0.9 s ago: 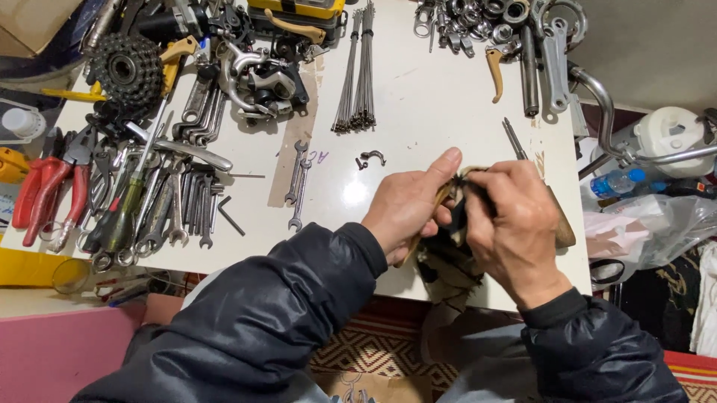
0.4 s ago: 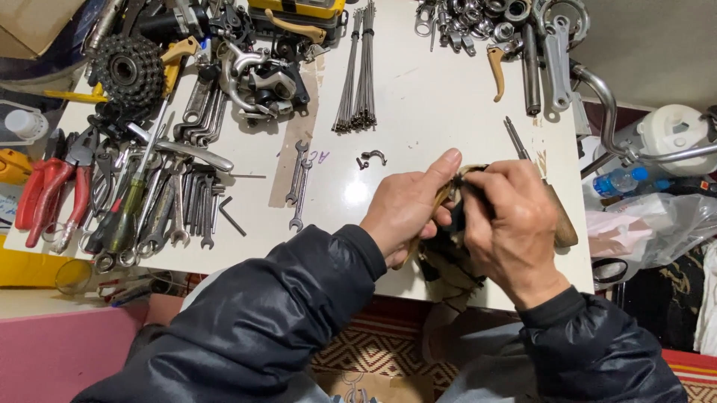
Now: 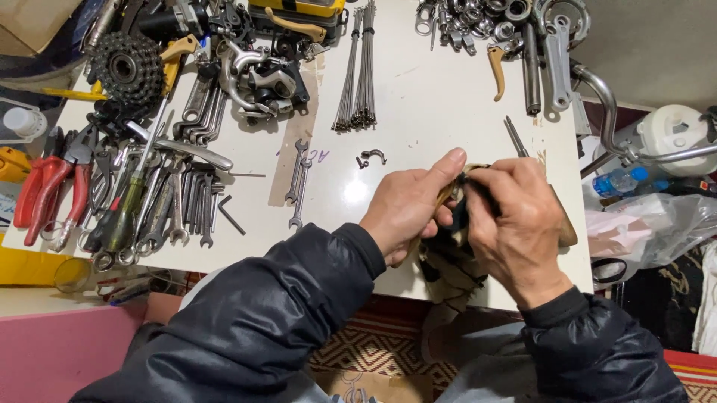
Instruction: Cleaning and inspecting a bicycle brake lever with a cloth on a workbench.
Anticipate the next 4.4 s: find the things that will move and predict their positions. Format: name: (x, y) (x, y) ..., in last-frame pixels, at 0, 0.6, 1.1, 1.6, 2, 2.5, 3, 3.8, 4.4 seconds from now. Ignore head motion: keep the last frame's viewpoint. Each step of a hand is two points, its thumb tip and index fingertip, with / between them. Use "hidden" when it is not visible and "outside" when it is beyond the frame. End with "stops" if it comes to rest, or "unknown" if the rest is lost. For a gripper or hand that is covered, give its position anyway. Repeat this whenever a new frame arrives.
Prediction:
tan bicycle brake lever: (438, 203) (430, 192) (414, 182) (423, 197) (430, 200) (445, 201) (446, 187) (443, 206) (453, 227)
camouflage cloth: (450, 249) (445, 245) (440, 241) (449, 240) (460, 231) (456, 247) (454, 252) (476, 226) (473, 245)
left hand: (462, 150)/(457, 202) (450, 142)/(445, 190) (428, 119)/(434, 171) (445, 135)/(443, 187) (448, 138)/(451, 195) (466, 150)/(450, 187) (481, 170)/(452, 170) (450, 153)/(464, 182) (490, 178)/(465, 191)
right hand: (473, 185)/(471, 178) (461, 198)/(457, 198) (453, 203)/(452, 197) (457, 189)/(460, 174) (496, 157)/(504, 143) (465, 196)/(464, 177) (475, 189)/(481, 175) (525, 160)/(532, 146) (476, 196)/(472, 177)

